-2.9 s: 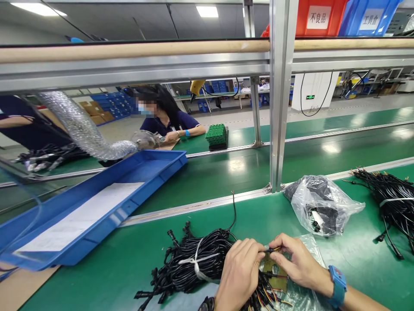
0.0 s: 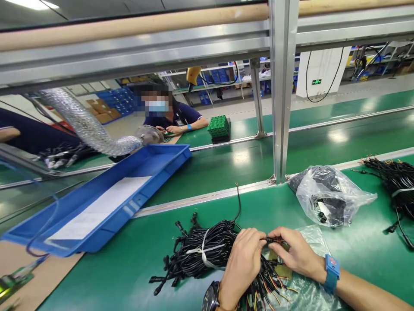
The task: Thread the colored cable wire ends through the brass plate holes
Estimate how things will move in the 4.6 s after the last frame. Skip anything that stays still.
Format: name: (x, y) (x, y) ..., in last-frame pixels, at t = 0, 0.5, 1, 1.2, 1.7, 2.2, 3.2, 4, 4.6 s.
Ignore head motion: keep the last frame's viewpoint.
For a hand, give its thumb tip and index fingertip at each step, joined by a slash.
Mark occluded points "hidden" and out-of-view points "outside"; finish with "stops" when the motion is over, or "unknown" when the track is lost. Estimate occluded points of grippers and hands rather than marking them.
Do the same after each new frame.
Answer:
black cable with colored wire ends: (267, 239) (271, 264) hidden hidden hidden hidden hidden hidden hidden
black cable with colored wire ends: (240, 204) (240, 204) (240, 204) (239, 199) (269, 225) (269, 241) (271, 237) (274, 244) (274, 242)
left hand: (262, 239)/(267, 245) (262, 254)/(262, 265) (251, 225)/(252, 218) (244, 218)/(244, 212) (261, 228)/(267, 228) (256, 246)/(264, 255) (263, 244)/(269, 248) (274, 244)/(278, 253) (274, 245)/(277, 250)
right hand: (271, 244)/(269, 241) (309, 206)/(318, 221) (321, 212)/(316, 213) (321, 207)/(314, 209) (314, 202)/(313, 205) (283, 244)/(279, 243) (291, 229)/(287, 234) (281, 242)/(278, 241) (282, 245)/(278, 244)

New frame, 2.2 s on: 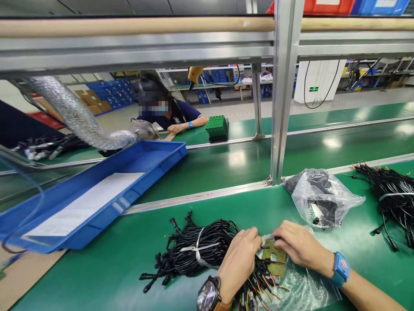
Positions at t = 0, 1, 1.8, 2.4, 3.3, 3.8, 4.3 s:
left hand: (249, 245)/(257, 254) (256, 243)/(263, 247) (268, 243)/(271, 252) (267, 244)/(270, 249) (261, 242)/(264, 248) (260, 240)/(263, 250) (259, 239)/(261, 249)
right hand: (276, 243)/(272, 242) (285, 228)/(280, 234) (275, 241)/(272, 240) (275, 243)/(271, 243) (271, 245)/(267, 247) (271, 244)/(269, 248) (269, 243)/(265, 242)

